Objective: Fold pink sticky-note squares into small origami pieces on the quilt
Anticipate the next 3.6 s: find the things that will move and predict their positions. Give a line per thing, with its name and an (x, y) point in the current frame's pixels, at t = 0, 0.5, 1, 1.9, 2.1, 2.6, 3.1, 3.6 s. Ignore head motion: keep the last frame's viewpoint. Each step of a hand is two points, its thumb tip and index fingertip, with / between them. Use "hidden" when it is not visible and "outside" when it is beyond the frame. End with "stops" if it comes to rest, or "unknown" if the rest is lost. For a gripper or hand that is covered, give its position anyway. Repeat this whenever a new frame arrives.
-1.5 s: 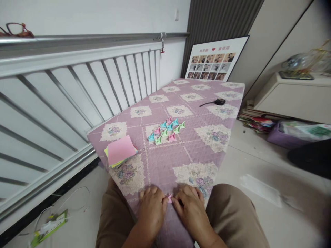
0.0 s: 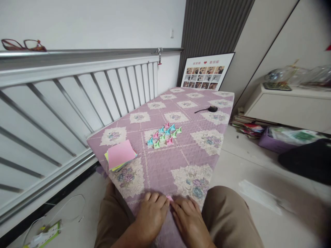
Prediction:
small folded pink paper: (170, 198) (169, 200) (168, 200) (168, 204) (168, 205) (169, 206) (169, 205) (169, 199)
left hand: (166, 206)/(170, 200) (161, 211)/(167, 202) (160, 210)/(167, 202) (164, 203)/(166, 204) (164, 203)/(166, 204) (163, 201)/(166, 207) (161, 203)/(166, 205) (156, 201)/(161, 200)
right hand: (176, 208)/(169, 202) (176, 212)/(171, 201) (178, 212)/(172, 203) (172, 203)/(170, 203) (170, 202)/(168, 202) (172, 201)/(175, 209) (175, 201)/(175, 207) (180, 197)/(178, 200)

